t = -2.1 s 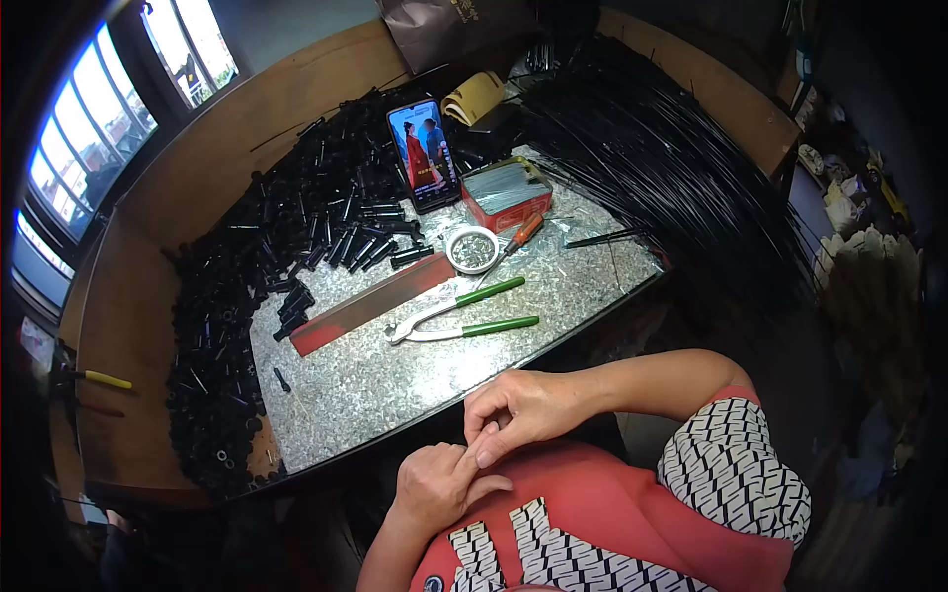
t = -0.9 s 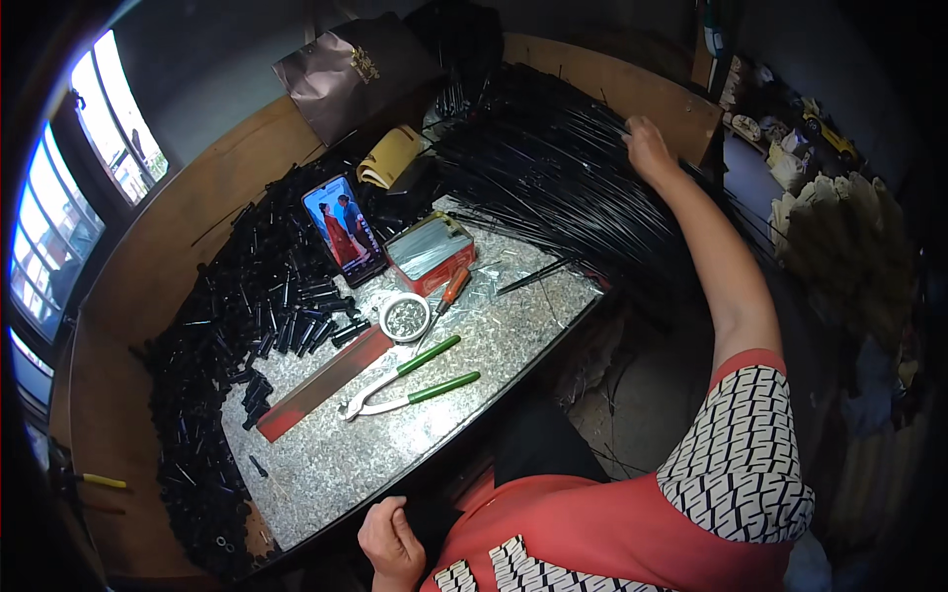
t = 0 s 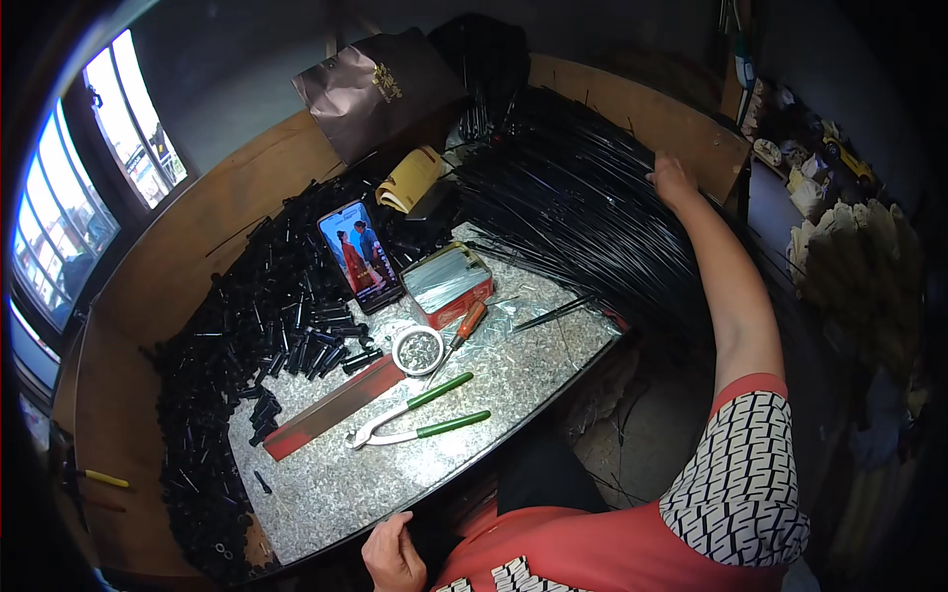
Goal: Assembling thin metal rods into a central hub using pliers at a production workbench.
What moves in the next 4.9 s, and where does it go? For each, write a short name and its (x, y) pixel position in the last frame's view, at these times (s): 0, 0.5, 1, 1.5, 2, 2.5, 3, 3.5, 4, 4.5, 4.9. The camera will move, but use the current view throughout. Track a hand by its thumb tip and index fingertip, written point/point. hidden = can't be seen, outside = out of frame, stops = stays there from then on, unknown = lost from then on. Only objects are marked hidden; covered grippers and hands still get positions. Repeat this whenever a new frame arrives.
bundle of thin black metal rods: hidden hidden hidden hidden (648, 119) (646, 113) (641, 104) (628, 88) (599, 40) (279, 305) (230, 444)
left hand: (399, 525)/(406, 516) (413, 526)/(417, 516) (426, 523)/(429, 510) (425, 526)/(429, 516) (429, 528)/(434, 517) (429, 535)/(432, 526) (427, 540)/(430, 532) (430, 542)/(432, 535) (433, 542)/(432, 536) (367, 456)/(241, 422) (272, 424)/(228, 409)
right hand: (652, 174)/(658, 162) (651, 160)/(665, 172) (651, 161)/(663, 157) (652, 162)/(663, 153) (656, 127)/(663, 127) (660, 117)/(659, 117) (656, 110)/(658, 113) (636, 99)/(646, 101) (599, 42)/(600, 62) (383, 336)/(409, 351) (347, 481)/(361, 473)

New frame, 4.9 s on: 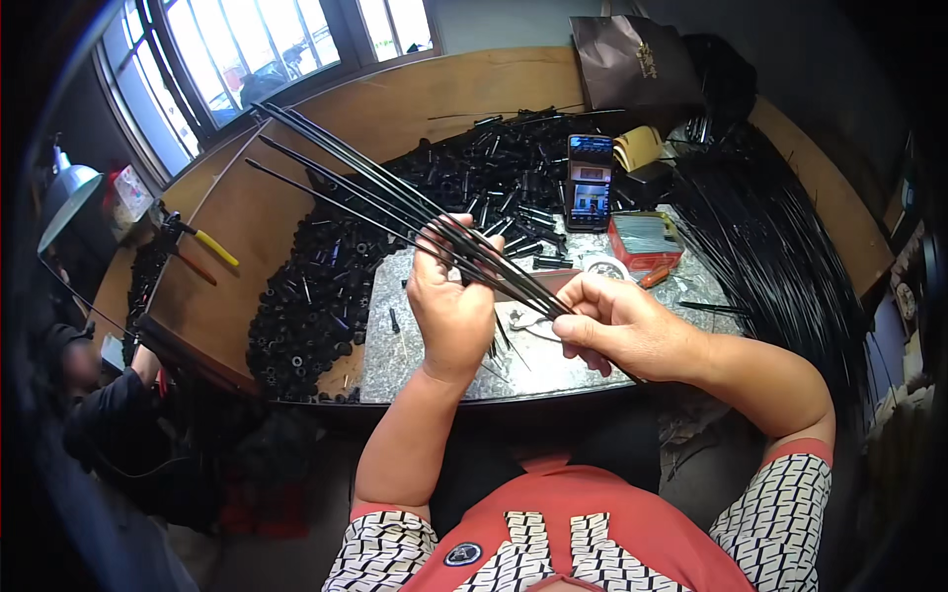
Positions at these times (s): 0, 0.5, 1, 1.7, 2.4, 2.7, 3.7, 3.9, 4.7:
bundle of thin black metal rods: (452, 244) (471, 260) (457, 263) (434, 269) (460, 298) (439, 298) (423, 293) (433, 303) (482, 290)
single thin black metal rod: hidden hidden hidden hidden hidden hidden (744, 268) (731, 249) (675, 183)
left hand: (500, 249)/(462, 219) (493, 273)/(472, 233) (481, 274)/(458, 233) (458, 273)/(432, 239) (472, 300)/(468, 266) (466, 287)/(459, 255) (445, 276)/(449, 251) (452, 283)/(458, 257) (502, 287)/(514, 252)
right hand: (556, 320)/(561, 323) (511, 295)/(527, 290) (476, 269)/(490, 264) (595, 5)/(587, 25) (515, 339)/(503, 287) (552, 382)/(551, 304) (744, 266)/(751, 269) (730, 252)/(739, 255) (689, 196)/(685, 201)

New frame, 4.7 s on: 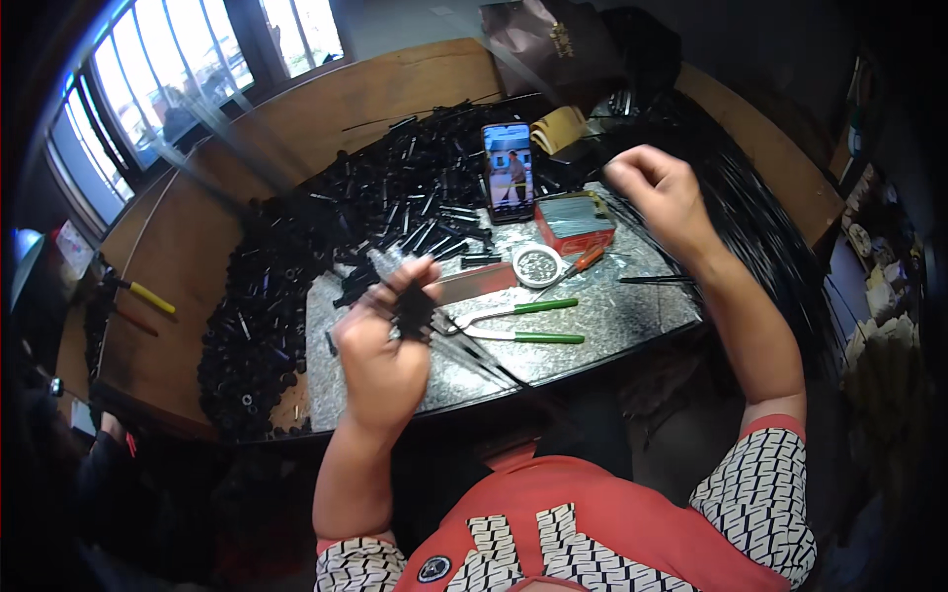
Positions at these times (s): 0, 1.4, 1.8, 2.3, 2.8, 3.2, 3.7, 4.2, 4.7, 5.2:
bundle of thin black metal rods: (403, 303) (361, 285) (395, 237) (414, 352) (469, 364) (462, 367) (461, 352) (462, 345) stops
left hand: (424, 297)/(429, 259) (381, 283)/(383, 253) (394, 200)/(389, 182) (442, 384)/(462, 335) (498, 413)/(497, 372) (493, 409)/(475, 350) (494, 418)/(476, 353) (497, 410)/(480, 347) (494, 419)/(482, 349) (498, 410)/(479, 349)
right hand: (617, 171)/(614, 177) (515, 427)/(494, 421) (524, 372)/(518, 383) (507, 427)/(511, 431) (505, 428)/(500, 417) (554, 407)/(537, 397) (587, 210)/(586, 204) (599, 220)/(600, 216) (569, 211)/(562, 207) (499, 258)/(482, 251)

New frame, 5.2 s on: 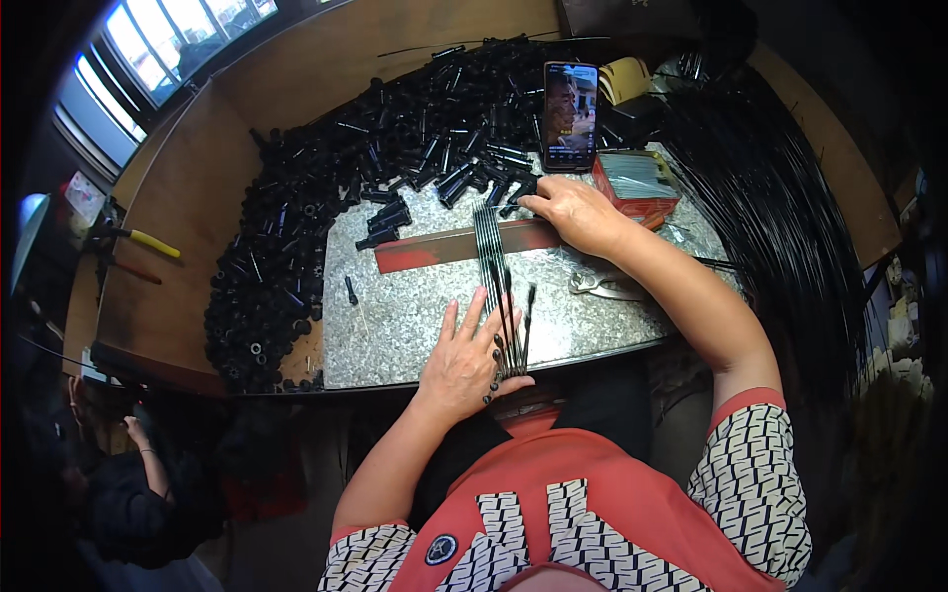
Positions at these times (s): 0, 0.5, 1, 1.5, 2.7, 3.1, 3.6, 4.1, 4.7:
thin silver wire: (511, 206) (511, 204) (507, 204) (506, 201) (497, 204) (486, 208) (488, 208) (488, 208) hidden
right hand: (546, 210)/(528, 200) (541, 210)/(535, 204) (539, 205)/(520, 195) (543, 198)/(529, 192) (524, 203)/(520, 199) (511, 211)/(500, 203) (644, 167)/(642, 162) (666, 171)/(662, 164) (534, 206)/(519, 196)

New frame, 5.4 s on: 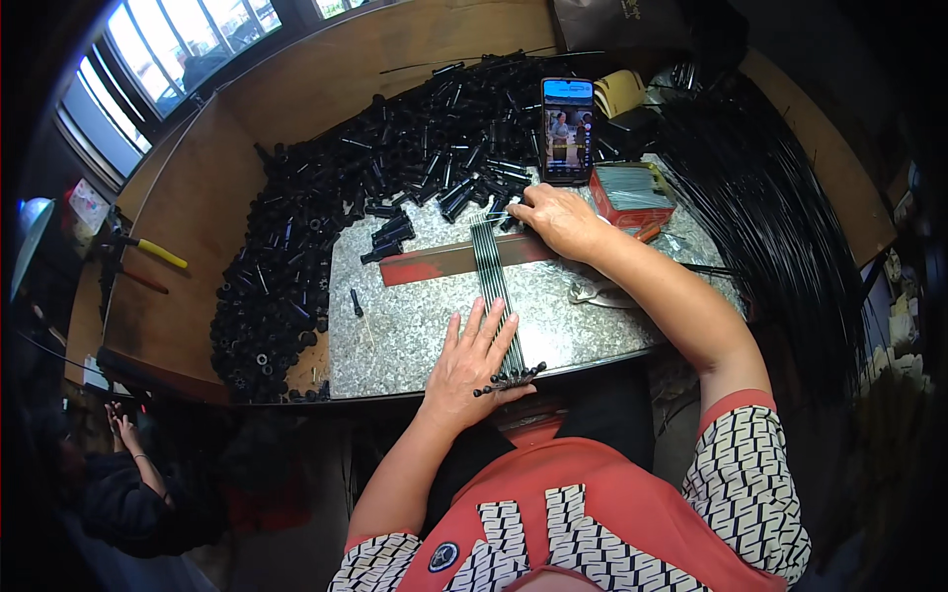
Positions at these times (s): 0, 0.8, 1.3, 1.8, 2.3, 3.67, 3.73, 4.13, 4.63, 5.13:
right hand: (532, 220)/(520, 210) (527, 221)/(515, 211) (522, 221)/(509, 212) (527, 221)/(513, 211) (524, 222)/(512, 213) (510, 219)/(498, 210) (509, 219)/(497, 209) (512, 220)/(497, 209) (508, 219)/(498, 210) (517, 215)/(493, 201)

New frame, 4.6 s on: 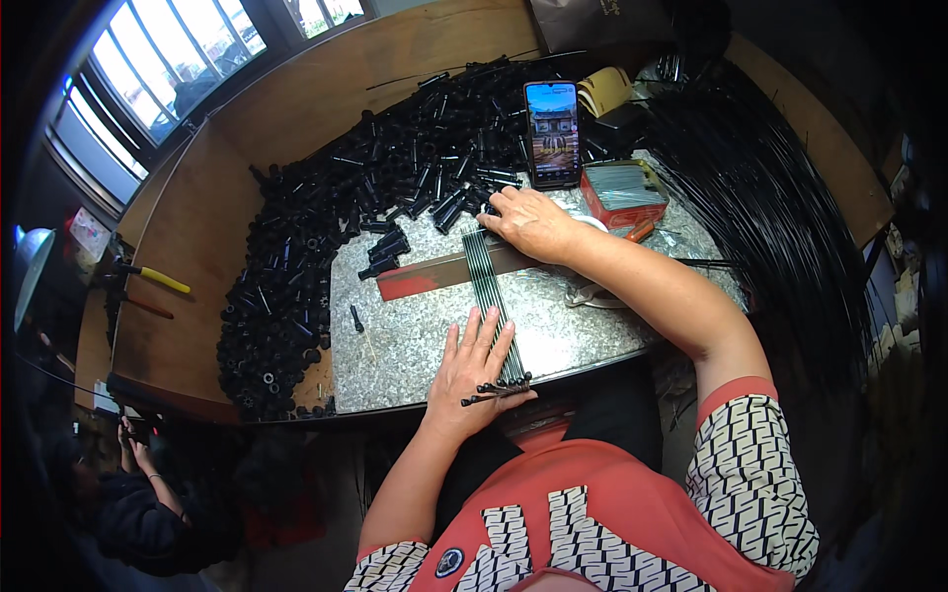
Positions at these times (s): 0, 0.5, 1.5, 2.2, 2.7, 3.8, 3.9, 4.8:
bundle of thin black metal rods: hidden (490, 310) (495, 353) stops
thin silver wire: hidden hidden hidden (547, 348) (547, 345) (554, 358) (556, 360) (535, 381)
right hand: (500, 228)/(490, 219) (508, 223)/(483, 211) (644, 178)/(648, 171) (595, 340)/(562, 334) (600, 340)/(563, 332) (618, 344)/(588, 339) (617, 348)/(584, 344) (596, 375)/(557, 362)

